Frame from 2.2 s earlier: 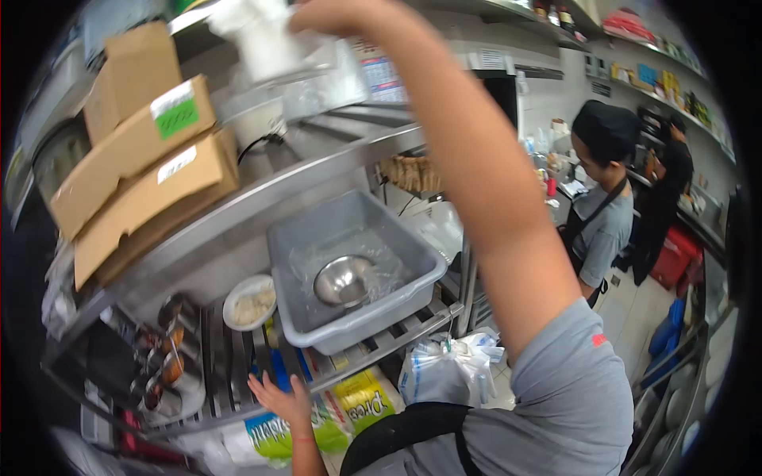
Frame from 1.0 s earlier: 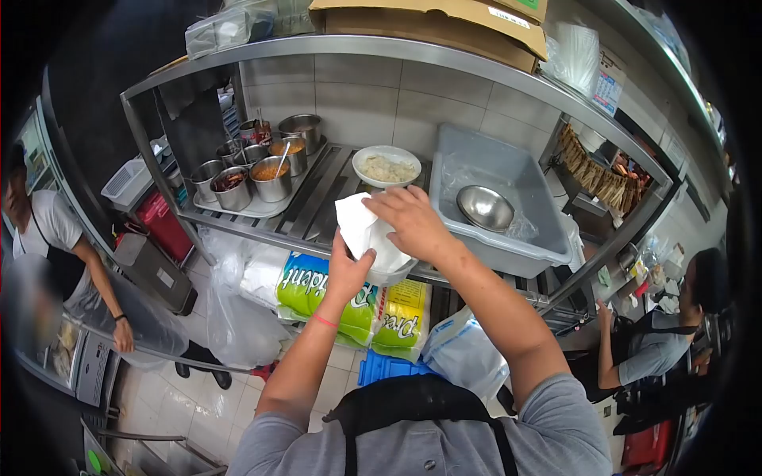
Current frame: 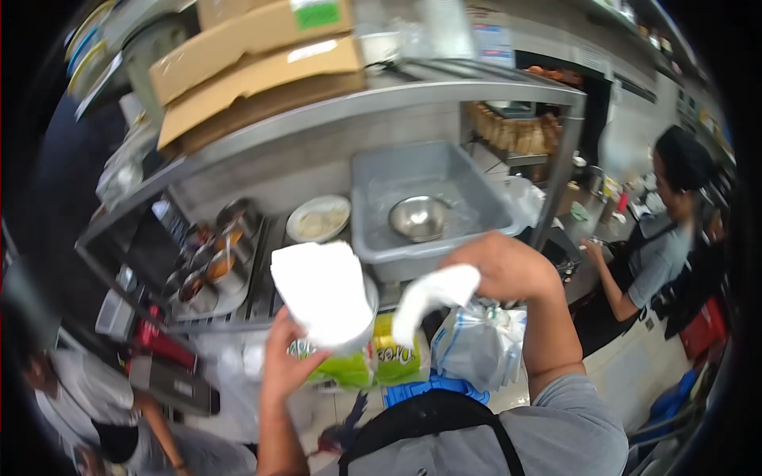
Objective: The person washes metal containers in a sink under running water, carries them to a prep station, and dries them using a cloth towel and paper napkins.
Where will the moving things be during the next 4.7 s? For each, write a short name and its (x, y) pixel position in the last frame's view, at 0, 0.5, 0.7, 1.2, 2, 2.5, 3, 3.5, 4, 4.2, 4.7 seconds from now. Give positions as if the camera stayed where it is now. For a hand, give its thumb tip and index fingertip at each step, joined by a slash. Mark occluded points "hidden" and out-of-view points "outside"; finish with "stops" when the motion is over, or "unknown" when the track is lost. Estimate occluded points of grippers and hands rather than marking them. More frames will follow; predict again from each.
clear plastic napkin tub: (331, 303) (482, 11) (474, 33) hidden hidden hidden hidden hidden hidden hidden hidden
stack of white paper napkins: (431, 297) (508, 350) (506, 356) (440, 387) outside outside outside outside outside outside hidden
left hand: (328, 352)/(302, 334) (476, 25)/(421, 2) (468, 42)/(439, 11) (361, 403)/(351, 371) outside outside unknown
right hand: (456, 281)/(443, 274) (536, 344)/(524, 333) (534, 349)/(520, 339) (457, 377)/(450, 372) outside outside outside outside (134, 470)/(136, 470) outside unknown

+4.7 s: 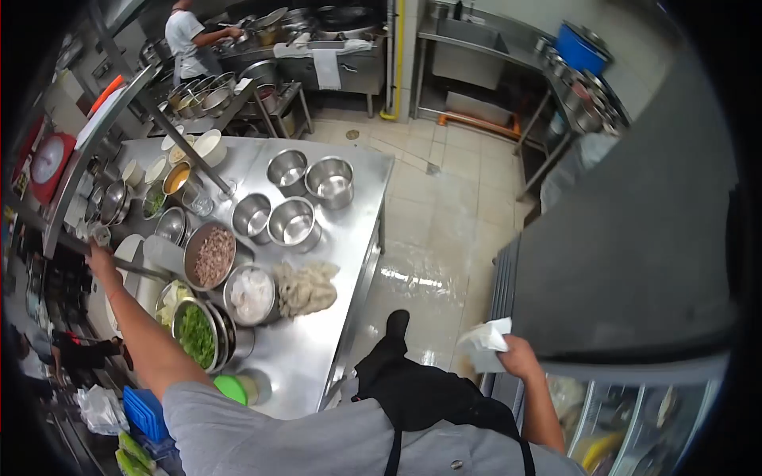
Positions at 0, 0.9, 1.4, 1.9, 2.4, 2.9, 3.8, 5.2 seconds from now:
stack of white paper napkins: (486, 342) (456, 134) (425, 120) (243, 61) hidden (77, 126) (76, 127) (78, 144)
round steel container: (287, 171) (287, 171) (287, 171) (287, 171) (287, 171) (287, 171) (287, 171) (276, 104)
left hand: (92, 238)/(98, 242) (169, 117)/(155, 132) (158, 136)/(151, 148) (163, 129)/(158, 138) (164, 125)/(159, 135) (164, 134)/(160, 141) (200, 96)/(181, 114) (310, 101)/(301, 120)
right hand: (503, 360)/(501, 355) (468, 131)/(466, 131) (437, 117)/(437, 118) (249, 45)/(242, 53) (99, 49)/(91, 49) (110, 86)/(96, 99) (109, 89)/(100, 101) (270, 94)/(273, 98)

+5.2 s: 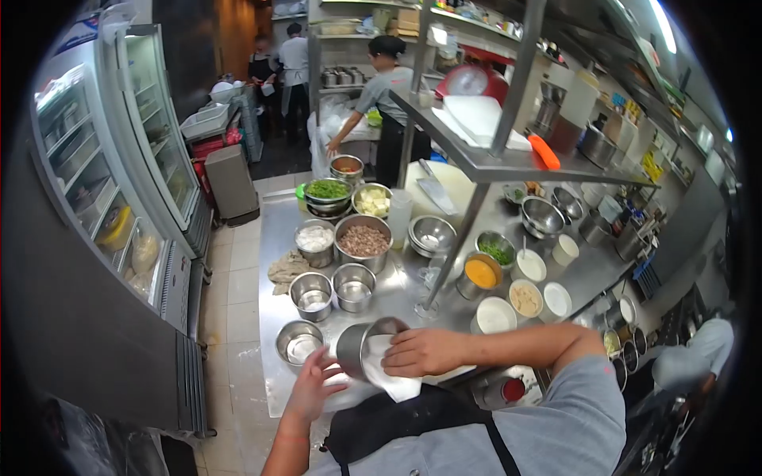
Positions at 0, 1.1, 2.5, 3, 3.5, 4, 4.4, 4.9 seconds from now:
white paper napkin: (393, 371) hidden (449, 373) (452, 384) (445, 381) (477, 355) (486, 334) (499, 303)
round steel container: (367, 349) (449, 321) (451, 322) (443, 347) (443, 344) (432, 322) (473, 324) (455, 308)
left hand: (328, 374)/(338, 361) (456, 318)/(458, 301) (461, 310)/(458, 287) (436, 331)/(441, 334) (440, 333)/(441, 329) (438, 345)/(427, 297) (480, 350)/(463, 292) (468, 324)/(442, 276)
right hand: (406, 369)/(394, 366) (436, 335)/(431, 326) (444, 364)/(437, 341) (444, 374)/(434, 358) (446, 376)/(441, 366) (479, 361)/(463, 339) (470, 315)/(455, 306) (441, 294)/(423, 286)

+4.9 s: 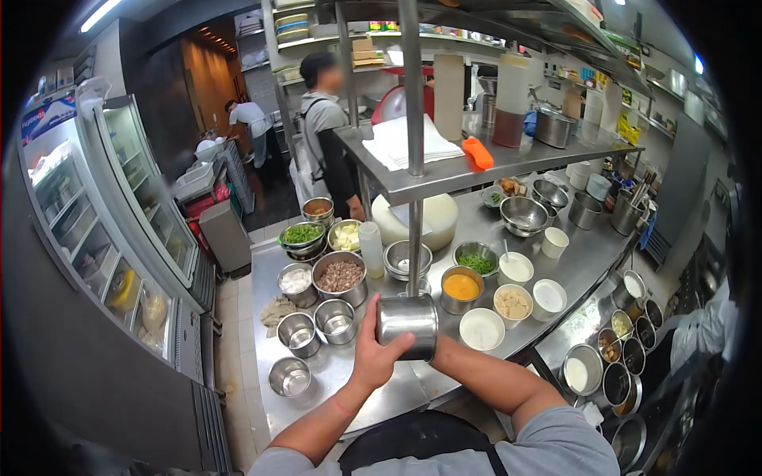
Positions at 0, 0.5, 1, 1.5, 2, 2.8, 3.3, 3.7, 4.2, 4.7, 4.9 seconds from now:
white paper napkin: (441, 317) (440, 278) hidden hidden hidden (353, 303) (331, 353) hidden hidden hidden hidden
round steel container: (406, 327) (354, 319) (388, 358) (384, 347) (389, 355) (426, 348) stops
round steel container: (336, 321) (336, 321) (336, 321) (336, 321) (336, 321) (336, 321) (322, 346) (326, 346) (373, 360) (368, 342) (386, 372)
left hand: (412, 342)/(385, 300) (315, 313)/(350, 306) (381, 358)/(371, 317) (379, 344)/(389, 333) (376, 347)/(378, 331) (363, 407)/(351, 384) (284, 376)/(299, 363) (308, 359)/(305, 319) (371, 390)/(341, 331) (362, 350)/(345, 318) (388, 404)/(370, 338)
right hand: (399, 315)/(381, 310) (437, 328)/(427, 305) (404, 349)/(411, 337) (397, 378)/(381, 363) (400, 390)/(384, 372) (350, 322)/(356, 300) (340, 361)/(328, 356) (326, 391)/(316, 367) (369, 355)/(359, 343) (366, 324)/(347, 324) (366, 352)/(343, 351)

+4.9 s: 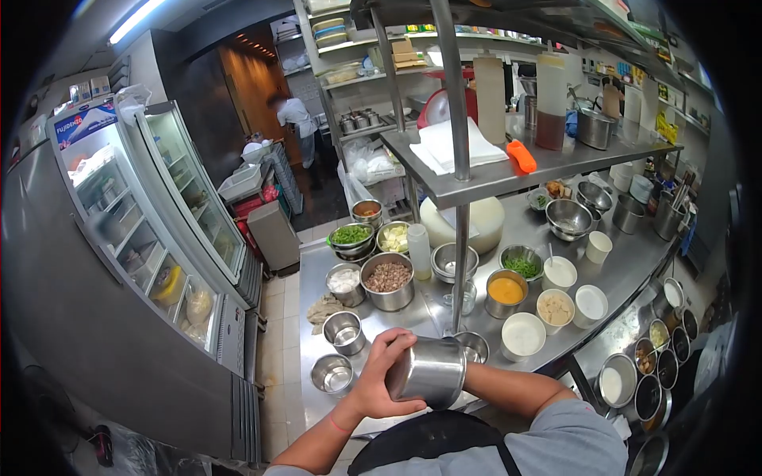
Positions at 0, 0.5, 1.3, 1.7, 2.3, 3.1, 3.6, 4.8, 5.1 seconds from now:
white paper napkin: hidden (414, 350) (404, 369) (405, 360) hidden hidden hidden (430, 386) hidden
round steel container: (426, 372) (382, 353) (365, 366) (397, 385) (394, 376) (350, 367) (395, 370) (398, 369) (395, 379)
left hand: (425, 403)/(414, 338) (353, 349)/(382, 340) (342, 358)/(373, 357) (381, 369)/(398, 362) (384, 392)/(372, 354) (338, 373)/(328, 347) (371, 361)/(384, 349) (383, 399)/(380, 348) (377, 366)/(400, 365)
right hand: (409, 352)/(386, 350) (427, 369)/(420, 360) (416, 398)/(402, 370) (406, 372)/(395, 353) (400, 368)/(402, 364) (441, 410)/(437, 410) (406, 373)/(397, 362) (423, 401)/(408, 391) (420, 408)/(403, 402)

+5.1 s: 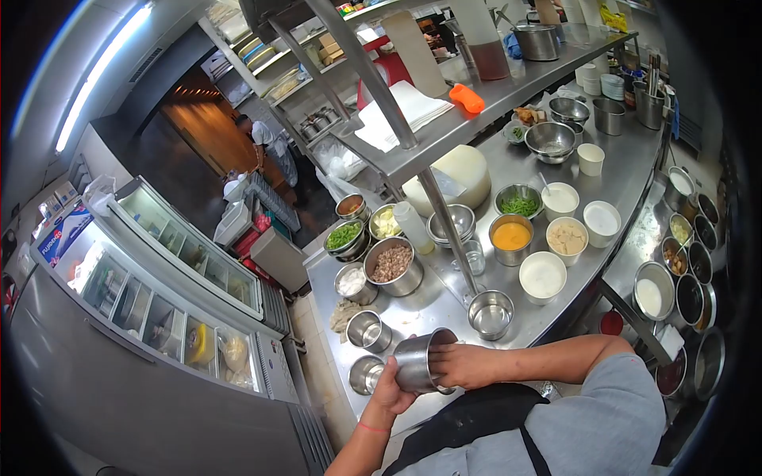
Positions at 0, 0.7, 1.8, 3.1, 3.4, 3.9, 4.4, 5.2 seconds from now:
white paper napkin: hidden hidden hidden (390, 310) (368, 368) (383, 370) (397, 378) (422, 391)
round steel container: (423, 363) (426, 364) (430, 350) (445, 322) stops
round steel container: (367, 375) (367, 375) (367, 375) (367, 375) (367, 376) (373, 385) (382, 335) (379, 367)
left hand: (395, 359)/(421, 349) (413, 365)/(413, 344) (416, 356)/(408, 329) (380, 416)/(381, 410) (346, 407)/(343, 404) (348, 387)/(376, 369) (369, 347)/(355, 312) (380, 396)/(353, 339)
right hand: (453, 386)/(434, 385) (455, 387)/(446, 380) (423, 338)/(413, 336) (399, 325)/(398, 316) (382, 392)/(380, 387) (401, 398)/(384, 398) (403, 366)/(397, 353) (414, 404)/(394, 387)

